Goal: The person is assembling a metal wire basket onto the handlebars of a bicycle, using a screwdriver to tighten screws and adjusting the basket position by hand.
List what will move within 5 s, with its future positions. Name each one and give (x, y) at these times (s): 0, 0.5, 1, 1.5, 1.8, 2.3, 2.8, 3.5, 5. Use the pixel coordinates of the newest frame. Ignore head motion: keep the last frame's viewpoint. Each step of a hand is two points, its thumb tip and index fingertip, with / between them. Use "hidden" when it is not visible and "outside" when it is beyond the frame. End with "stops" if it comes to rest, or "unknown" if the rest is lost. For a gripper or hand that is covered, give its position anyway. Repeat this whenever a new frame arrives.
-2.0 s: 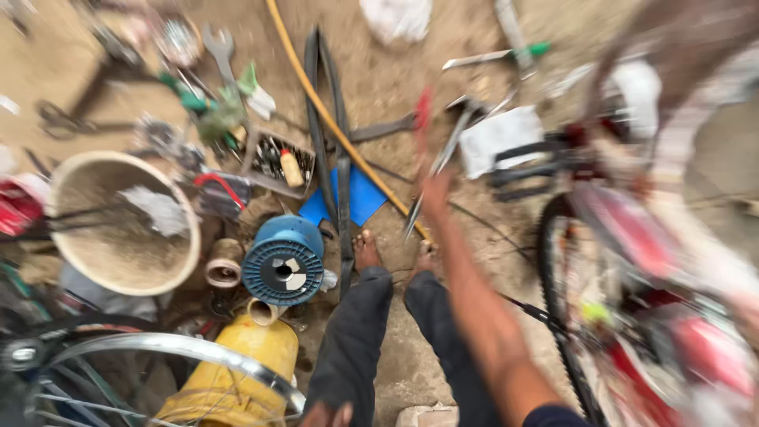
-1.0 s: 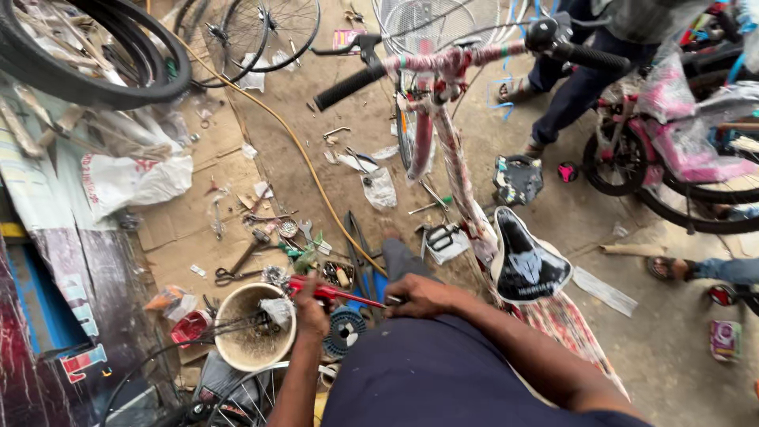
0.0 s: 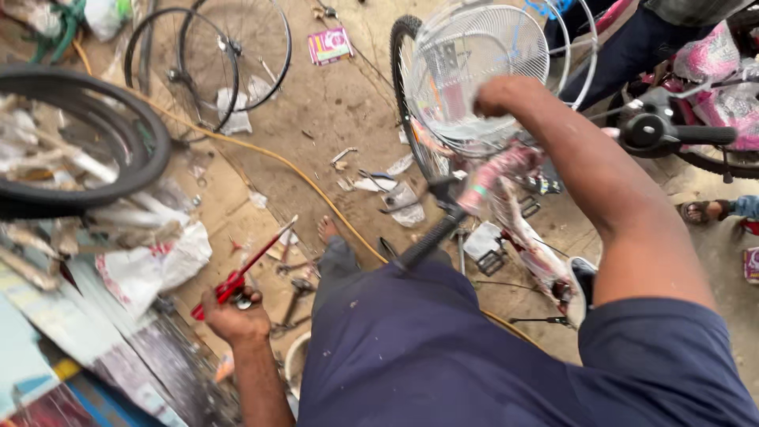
red-handled screwdriver: (240, 275) (407, 157) (527, 251) (455, 275) (452, 202) (436, 96) (438, 90) (438, 90) (448, 81)
silver wire bicycle basket: (486, 74) (486, 74) (486, 74) (486, 74) (530, 65) (543, 43) (538, 53) (531, 56) (532, 39)
left hand: (205, 289)/(226, 284) (365, 152)/(381, 162) (431, 139)/(437, 103) (441, 17)/(423, 36) (444, 29)/(443, 66) (442, 16)/(439, 62) (444, 18)/(431, 55) (442, 19)/(425, 51) (441, 23)/(441, 60)
right hand: (482, 117)/(475, 109) (436, 190)/(415, 170) (532, 252)/(519, 229) (421, 264)/(426, 250) (415, 193)/(440, 190) (422, 107)/(434, 104) (431, 95)/(431, 102) (433, 95)/(429, 100) (439, 84)/(440, 97)

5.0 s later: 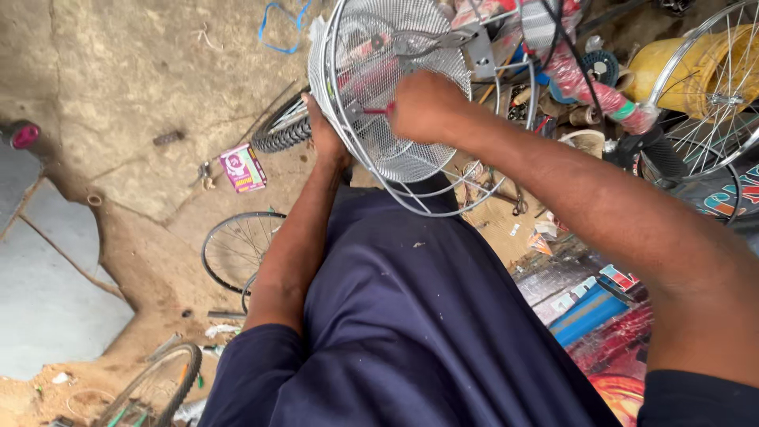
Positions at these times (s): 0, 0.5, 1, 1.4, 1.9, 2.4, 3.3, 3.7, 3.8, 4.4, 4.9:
red-handled screwdriver: (389, 110) (372, 113) (379, 110) (377, 109) (384, 111) (383, 107) (401, 114) (400, 114) (399, 114) (398, 112) (385, 106)
silver wire bicycle basket: (401, 93) (397, 89) (393, 88) (400, 83) (402, 83) (410, 81) (414, 71) (423, 65) stops
left hand: (305, 95)/(334, 80) (302, 100)/(331, 85) (298, 101)/(328, 85) (301, 98)/(329, 83) (297, 100)/(321, 86) (302, 97)/(329, 83) (308, 103)/(330, 106) (313, 103)/(334, 115) (316, 106)/(332, 115) (319, 108)/(334, 110) (311, 105)/(329, 116)
right hand: (395, 123)/(405, 116) (387, 131)/(389, 123) (381, 129)/(390, 117) (392, 125)/(397, 111) (386, 117)/(386, 105) (404, 125)/(397, 112) (406, 121)/(409, 114) (407, 125)/(407, 114) (408, 125)/(406, 113) (411, 124)/(404, 112) (398, 111)/(402, 103)

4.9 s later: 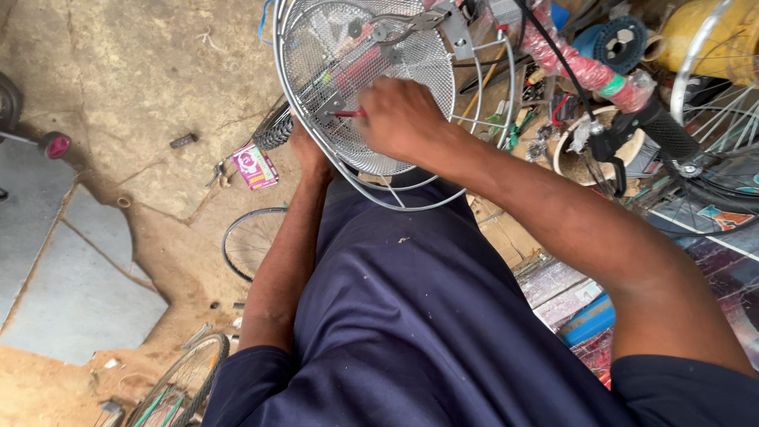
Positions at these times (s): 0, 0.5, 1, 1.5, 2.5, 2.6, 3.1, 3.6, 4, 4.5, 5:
red-handled screwdriver: (362, 114) (348, 116) (390, 104) (371, 95) (357, 85) stops
left hand: (297, 113)/(317, 122) (298, 114)/(322, 108) (300, 113)/(322, 112) (301, 115)/(322, 109) (281, 106)/(315, 95) (282, 108)/(314, 95) (280, 111)/(316, 103) (281, 107)/(316, 106) (276, 111)/(313, 102) (282, 113)/(315, 111) (280, 114)/(318, 104)
right hand: (373, 120)/(378, 111) (354, 124)/(363, 112) (362, 123)/(370, 117) (344, 110)/(356, 106) (337, 112)/(342, 108) (343, 116)/(341, 110) (332, 117)/(338, 112) (335, 117)/(333, 112) (332, 122)/(329, 122) stops

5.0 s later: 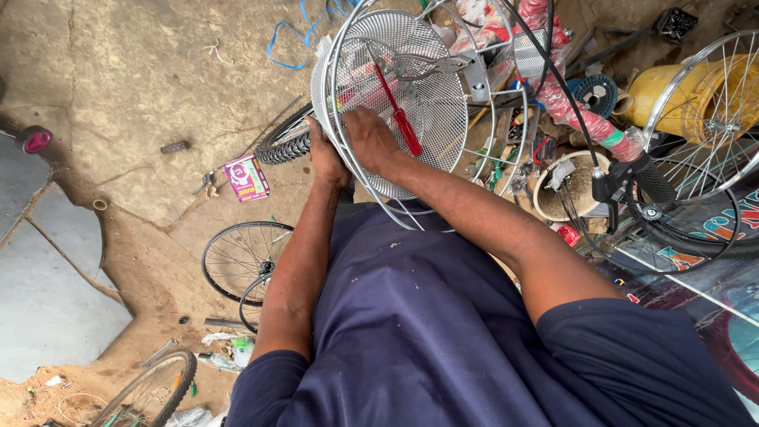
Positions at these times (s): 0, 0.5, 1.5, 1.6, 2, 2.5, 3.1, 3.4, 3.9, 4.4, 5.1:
silver wire bicycle basket: (400, 107) (399, 108) (398, 105) (398, 104) (399, 102) (400, 101) (399, 99) (401, 100) (402, 105) (398, 100) (401, 89)
left hand: (305, 122)/(342, 116) (305, 119)/(339, 120) (305, 118)/(338, 118) (305, 118)/(338, 115) (306, 116)/(342, 112) (307, 115)/(342, 115) (306, 115)/(340, 116) (308, 117)/(343, 113) (311, 118)/(343, 116) (308, 117)/(341, 111) (314, 107)/(344, 96)
right hand: (348, 133)/(349, 129) (348, 131)/(352, 130) (354, 131)/(352, 128) (358, 135)/(354, 128) (349, 130)/(346, 123) (349, 128)/(349, 126) (360, 125)/(356, 124) (347, 128)/(344, 125) (353, 130)/(354, 124) (350, 127)/(354, 124) (352, 118)/(353, 119)

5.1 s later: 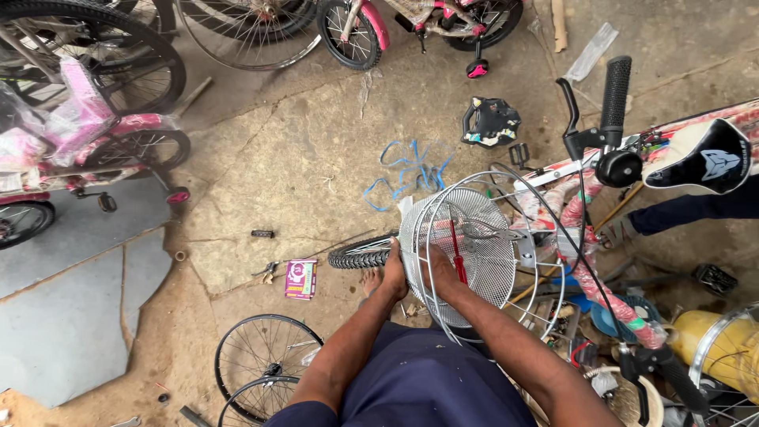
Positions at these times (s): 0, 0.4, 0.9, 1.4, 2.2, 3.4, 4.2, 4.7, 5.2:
silver wire bicycle basket: (465, 251) (469, 252) (467, 255) (462, 255) (480, 252) (496, 249) (499, 249) (494, 252) (491, 255)
right hand: (422, 257)/(422, 258) (419, 253)/(419, 255) (423, 254)/(421, 255) (420, 257)/(420, 259) (419, 259)/(420, 252) (432, 264)/(432, 258) (434, 264)/(434, 259) (428, 261)/(435, 256) (465, 237)/(466, 237)

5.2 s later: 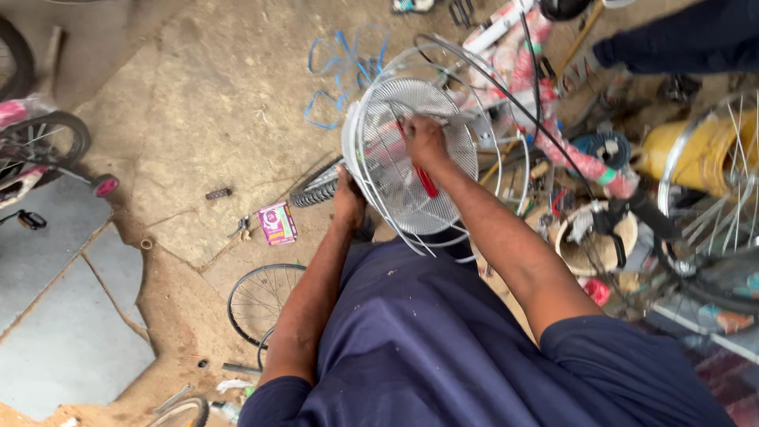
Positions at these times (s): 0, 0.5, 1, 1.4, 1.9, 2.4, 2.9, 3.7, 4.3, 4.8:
silver wire bicycle basket: (420, 155) (424, 164) (424, 164) (431, 153) (400, 168) (391, 190) (406, 218) stops
small metal screw: hidden hidden hidden hidden hidden hidden hidden (379, 119) (378, 135) (367, 161)
left hand: (339, 167)/(364, 161) (307, 197)/(334, 197) (329, 174)/(338, 173) (378, 159)/(377, 155) (372, 180)/(367, 174) (394, 174)/(385, 159) (398, 135)/(385, 112) (377, 157)/(373, 144) (380, 167)/(374, 157) (364, 175)/(361, 168)
right hand: (404, 135)/(406, 135) (413, 119)/(414, 116) (410, 109)/(411, 100) (417, 107)/(417, 95) (400, 115)/(393, 106) (408, 105)/(411, 102) (384, 104)/(386, 105) (371, 100)/(369, 99) (388, 117)/(387, 120) (376, 151)/(372, 149)

